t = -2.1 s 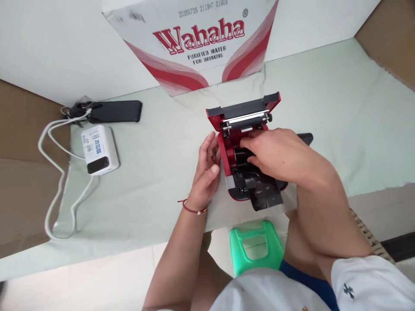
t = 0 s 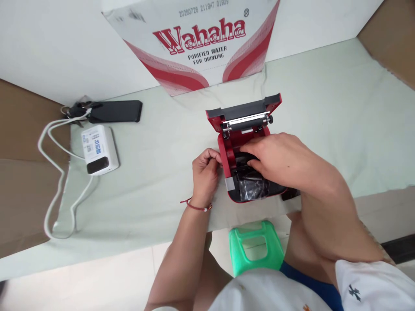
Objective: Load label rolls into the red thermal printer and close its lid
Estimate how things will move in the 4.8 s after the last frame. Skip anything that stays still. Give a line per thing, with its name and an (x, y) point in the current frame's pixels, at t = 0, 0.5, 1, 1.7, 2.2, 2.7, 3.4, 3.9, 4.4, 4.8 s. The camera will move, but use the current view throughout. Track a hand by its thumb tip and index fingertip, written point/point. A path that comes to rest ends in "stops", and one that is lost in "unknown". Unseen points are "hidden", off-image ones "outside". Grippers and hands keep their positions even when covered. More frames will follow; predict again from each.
red and black thermal printer: (245, 150) (245, 150) (249, 157) (249, 158) (250, 158) (250, 156) (244, 149) (248, 153) stops
black label roll with longer tail: (283, 150) (283, 150) (283, 150) (283, 150) (283, 150) (283, 150) (283, 150) (283, 150) (283, 150) (321, 171)
black label roll with shorter tail: (246, 159) (248, 161) (253, 186) (253, 185) (254, 179) (250, 168) (246, 159) (285, 151) (295, 148) (303, 146)
left hand: (221, 159)/(219, 162) (204, 144)/(199, 126) (216, 157)/(227, 143) (235, 170)/(211, 122) (236, 184)/(214, 131) (236, 186)/(210, 132) (234, 184)/(223, 144) (219, 167)/(215, 168) (223, 163)/(219, 167) (224, 164)/(220, 167)
right hand: (254, 156)/(244, 160) (282, 199)/(264, 208) (288, 202)/(279, 215) (285, 202)/(286, 214) (274, 160)/(262, 172) unknown

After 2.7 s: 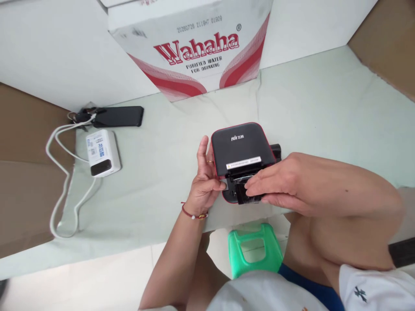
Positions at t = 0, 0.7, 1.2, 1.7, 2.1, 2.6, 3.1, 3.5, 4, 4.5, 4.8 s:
red and black thermal printer: (243, 159) (238, 153) (241, 156) (241, 156) (241, 156) (241, 156) (241, 156) (235, 153) (240, 160) (241, 159) (243, 158)
black label roll with longer tail: (276, 152) (276, 152) (276, 152) (276, 152) (307, 173) (243, 160) (242, 162) (234, 165) stops
black label roll with shorter tail: (242, 170) (240, 161) (274, 154) (288, 151) (294, 149) stops
left hand: (229, 187)/(206, 136) (227, 185)/(218, 148) (215, 170)/(211, 170) (219, 166)/(214, 169) (219, 166)/(215, 170) (219, 167)/(216, 170) (214, 159)/(213, 159) (199, 138)/(194, 128) (211, 144)/(206, 134) (219, 165)/(197, 128) (229, 159)/(208, 140)

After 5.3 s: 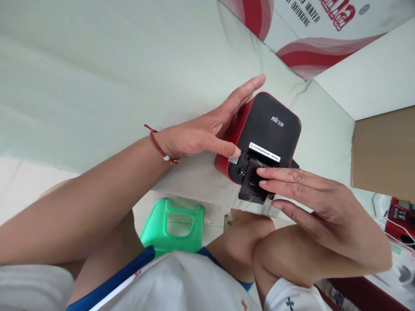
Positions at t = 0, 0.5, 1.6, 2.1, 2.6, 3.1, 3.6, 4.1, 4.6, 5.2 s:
red and black thermal printer: (263, 141) (264, 138) (258, 124) (268, 137) (267, 135) (269, 135) (272, 126) (266, 123) (267, 125) (269, 136)
black label roll with longer tail: (256, 180) (256, 182) (262, 139) (314, 171) (307, 162) stops
black label roll with shorter tail: (295, 165) (295, 165) (295, 165) (295, 165) (295, 165) (307, 190) (272, 142) (260, 141) (264, 161) (264, 161)
left hand: (244, 151)/(260, 77) (237, 168)/(267, 88) (243, 160)/(266, 100) (238, 157)/(264, 99) (235, 157)/(264, 98) (240, 153)/(265, 99) (240, 154)/(265, 100) (237, 158)/(263, 100) (239, 156)/(265, 84) (240, 144)/(272, 60)
right hand: (277, 200)/(251, 189) (274, 198)/(254, 189) (268, 145)/(258, 134) (314, 176)/(309, 166) (310, 158)/(307, 152) (304, 196)/(291, 182) (274, 149)/(265, 129) (263, 144)/(255, 129) (310, 136)/(295, 127) (338, 136)/(317, 121)

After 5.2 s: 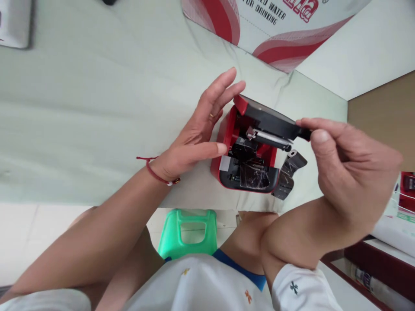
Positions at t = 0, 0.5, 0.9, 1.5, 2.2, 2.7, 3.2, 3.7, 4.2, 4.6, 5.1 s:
red and black thermal printer: (253, 143) (252, 145) (251, 146) (252, 146) (252, 134) (251, 131) (255, 141) (255, 137) (255, 140) (255, 130) (246, 131)
black label roll with longer tail: (296, 159) (296, 159) (296, 159) (296, 159) hidden hidden hidden (296, 156) (328, 204) (253, 143) (248, 147)
black label roll with shorter tail: (246, 151) (246, 151) (246, 151) (251, 176) (249, 144) (251, 148) (302, 148) (283, 155) stops
left hand: (225, 158)/(239, 76) (237, 153)/(237, 78) (233, 157)/(246, 100) (231, 179)/(253, 95) (226, 174)/(241, 108) (226, 174)/(241, 111) (230, 171)/(245, 109) (228, 169)/(244, 107) (230, 166)/(246, 109) (228, 167)/(244, 108) (229, 170)/(240, 100)
right hand: (316, 133)/(296, 121) (287, 168)/(266, 162) (284, 174)/(261, 163) (277, 207)/(246, 203) (260, 142)/(248, 132) (255, 148)/(245, 139) (299, 155)/(296, 147) (298, 160)/(294, 152) (315, 216)/(300, 191) (258, 146)/(245, 132) (261, 149)/(245, 144)

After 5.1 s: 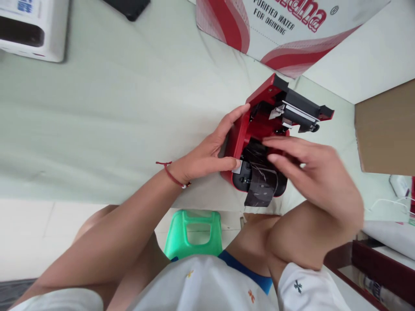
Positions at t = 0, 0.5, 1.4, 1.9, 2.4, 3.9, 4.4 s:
red and black thermal printer: (258, 136) (262, 147) (264, 149) (267, 151) (261, 147) (266, 143) (265, 145)
black label roll with longer tail: (257, 152) (257, 152) (257, 152) (261, 185) (259, 158) (300, 158) hidden
left hand: (241, 173)/(253, 107) (236, 159)/(248, 80) (246, 175)/(260, 110) (243, 174)/(250, 99) (243, 171)/(250, 103) (241, 169)/(252, 119) (242, 168)/(253, 120)
right hand: (272, 154)/(256, 148) (341, 130)/(314, 113) (296, 169)/(274, 161) (287, 199)/(261, 194) (280, 189)/(261, 193) (307, 165)/(301, 159) (286, 162)/(276, 153)

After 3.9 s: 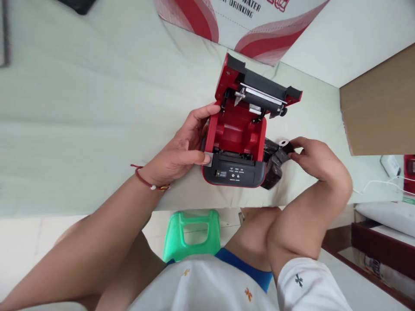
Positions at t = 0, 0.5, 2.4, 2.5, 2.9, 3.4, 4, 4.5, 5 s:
black label roll with longer tail: (285, 148) hidden (270, 152) stops
black label roll with shorter tail: (270, 149) (271, 147) (228, 140) (228, 140) (228, 140) (228, 140) (233, 170) (233, 171) (239, 141)
left hand: (213, 163)/(221, 109) (213, 162)/(222, 110) (207, 155)/(211, 95) (206, 150)/(208, 91) (186, 125)/(206, 81) (218, 150)/(205, 77) (215, 171)/(217, 90) (214, 167)/(214, 95) (214, 167)/(220, 105)
right hand: (292, 153)/(287, 148) (270, 152)/(261, 145) (252, 118)/(253, 93) (248, 122)/(250, 98) (278, 149)/(259, 138) (270, 156)/(251, 151) (264, 185)/(232, 177) (265, 198)/(242, 207) (242, 137)/(228, 130)

